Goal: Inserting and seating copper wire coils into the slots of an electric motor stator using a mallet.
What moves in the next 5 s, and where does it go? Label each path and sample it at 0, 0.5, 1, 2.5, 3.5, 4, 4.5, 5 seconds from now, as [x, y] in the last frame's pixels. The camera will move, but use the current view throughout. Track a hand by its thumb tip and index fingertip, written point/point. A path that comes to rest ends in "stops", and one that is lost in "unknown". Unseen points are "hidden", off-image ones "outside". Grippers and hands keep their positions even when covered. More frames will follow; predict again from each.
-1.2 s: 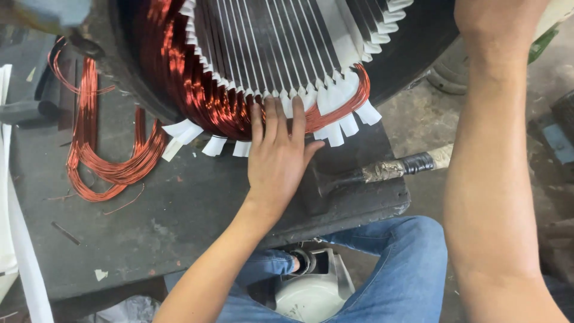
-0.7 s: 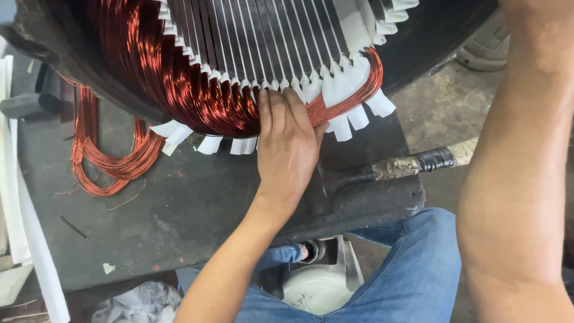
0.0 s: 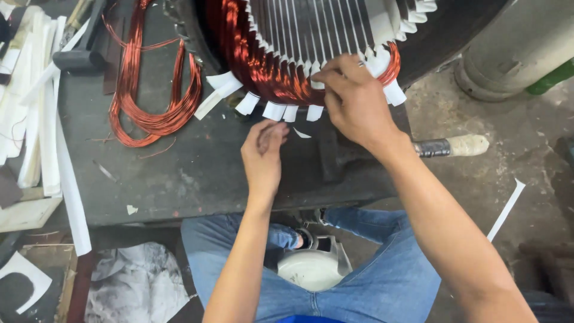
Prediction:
left hand: [278, 128]/[277, 122] [299, 117]/[296, 117] [309, 112]/[300, 117] [357, 105]/[331, 63] [408, 42]/[393, 4] [404, 33]/[389, 4] [403, 39]/[395, 6] [403, 47]/[391, 9]
right hand: [332, 83]/[314, 76] [325, 82]/[310, 71] [322, 86]/[308, 78] [353, 127]/[350, 125] [358, 128]/[354, 134] [355, 126]/[352, 131] [350, 130]/[353, 130] [354, 126]/[350, 128]

